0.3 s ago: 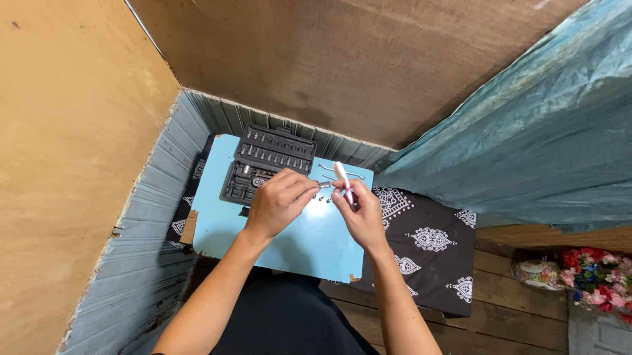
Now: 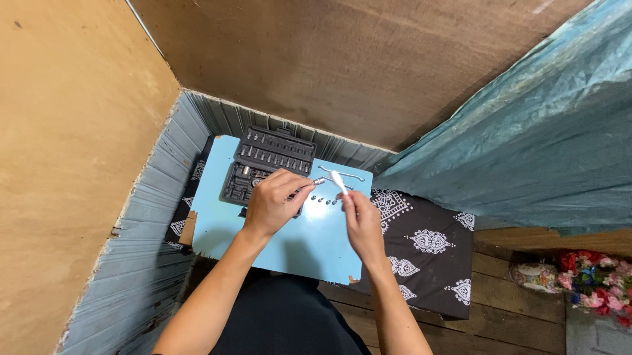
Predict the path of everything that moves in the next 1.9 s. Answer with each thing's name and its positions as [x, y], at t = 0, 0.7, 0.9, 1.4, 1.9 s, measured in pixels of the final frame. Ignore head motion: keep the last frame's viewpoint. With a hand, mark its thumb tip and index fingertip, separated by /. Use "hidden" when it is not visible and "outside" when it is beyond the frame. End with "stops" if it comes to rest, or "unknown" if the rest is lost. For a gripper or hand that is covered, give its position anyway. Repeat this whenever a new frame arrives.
small chrome socket: [319, 181] [322, 187] [325, 193] [326, 194] hidden
left hand: [311, 189]/[309, 184] [314, 192]/[312, 187] [316, 197]/[316, 189] [320, 200]/[318, 190] [315, 190]/[316, 182]
right hand: [346, 198]/[341, 198] [340, 194]/[339, 183] [334, 194]/[332, 189] [333, 194]/[331, 193] [343, 197]/[332, 201]

